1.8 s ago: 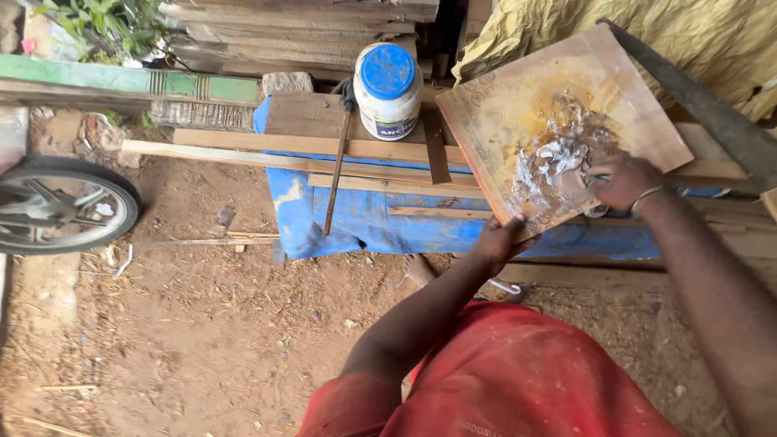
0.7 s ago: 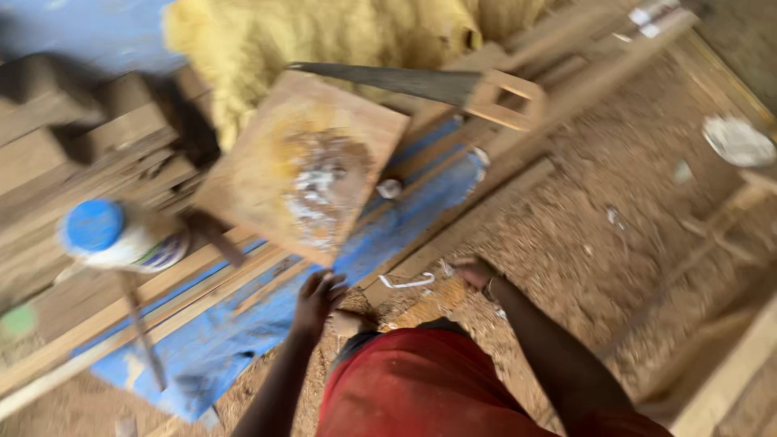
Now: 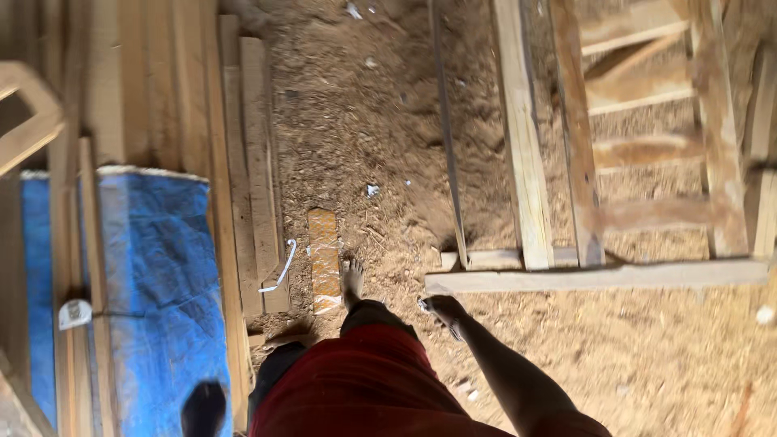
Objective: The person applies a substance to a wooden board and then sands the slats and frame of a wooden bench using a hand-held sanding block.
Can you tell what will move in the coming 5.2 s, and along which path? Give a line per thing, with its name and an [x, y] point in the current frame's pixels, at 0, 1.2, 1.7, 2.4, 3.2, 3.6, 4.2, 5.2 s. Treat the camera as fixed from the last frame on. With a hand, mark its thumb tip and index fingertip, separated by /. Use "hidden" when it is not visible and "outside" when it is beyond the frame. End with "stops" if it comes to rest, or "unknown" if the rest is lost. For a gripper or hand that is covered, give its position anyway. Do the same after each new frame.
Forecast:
small flat putty scraper: [424, 303] [469, 125] [553, 11] outside outside outside outside outside
left hand: [206, 364]/[206, 379] [322, 68]/[308, 71] outside outside outside outside outside outside
right hand: [421, 302]/[419, 302] [472, 112]/[464, 117] [560, 15]/[558, 13] outside outside outside outside outside

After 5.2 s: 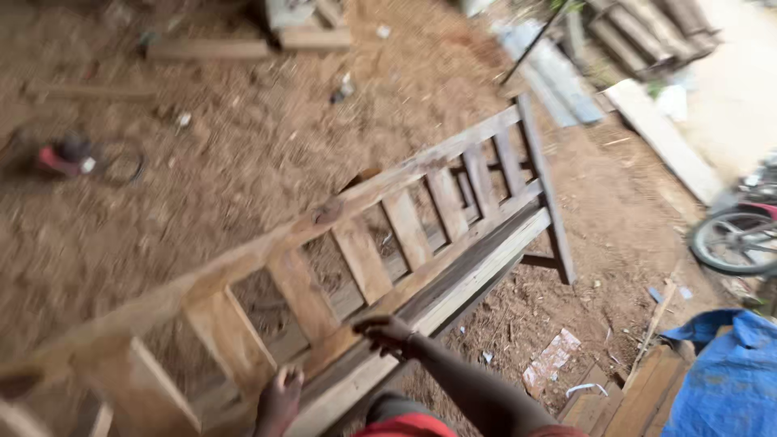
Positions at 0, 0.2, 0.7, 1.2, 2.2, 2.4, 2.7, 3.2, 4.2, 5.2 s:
small flat putty scraper: [359, 328] [364, 317] [310, 258] [275, 271] [281, 288] [285, 288] [297, 290] [302, 312] [325, 330] [280, 296]
left hand: [302, 367]/[295, 364] [318, 364]/[312, 360] [324, 400]/[317, 400] [310, 405]/[305, 404] [295, 410]/[293, 409] [296, 407]/[293, 405] [295, 407]/[290, 408] [302, 419]/[294, 418] [301, 419]/[297, 418] [284, 407]/[281, 406]
right hand: [367, 329]/[356, 324] [377, 328]/[365, 316] [329, 275]/[314, 257] [301, 270]/[276, 280] [298, 287]/[284, 291] [298, 295]/[289, 292] [308, 298]/[301, 296] [319, 318]/[303, 317] [352, 344]/[335, 339] [281, 304]/[277, 294]

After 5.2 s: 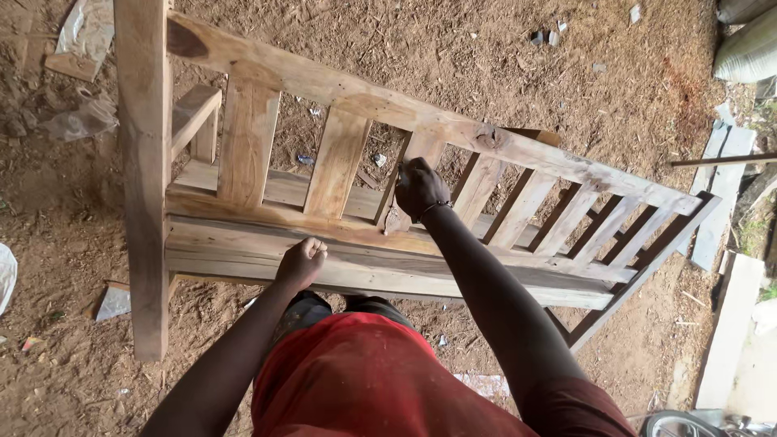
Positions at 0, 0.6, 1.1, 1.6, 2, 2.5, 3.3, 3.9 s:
small flat putty scraper: [404, 175] [390, 215] [386, 249] [402, 219] [404, 229] [415, 203] [413, 229] [390, 245]
left hand: [324, 253]/[321, 249] [325, 250]/[321, 245] [332, 260]/[329, 255] [362, 270]/[361, 266] [348, 287]/[345, 282] [355, 284]/[348, 279] [345, 252]/[340, 253] [344, 262]/[342, 260]
right hand: [401, 182]/[402, 171] [387, 230]/[389, 215] [385, 266]/[385, 265] [406, 237]/[401, 222] [416, 244]/[410, 226] [426, 241]/[413, 217] [413, 247]/[406, 233] [391, 255]/[389, 252]

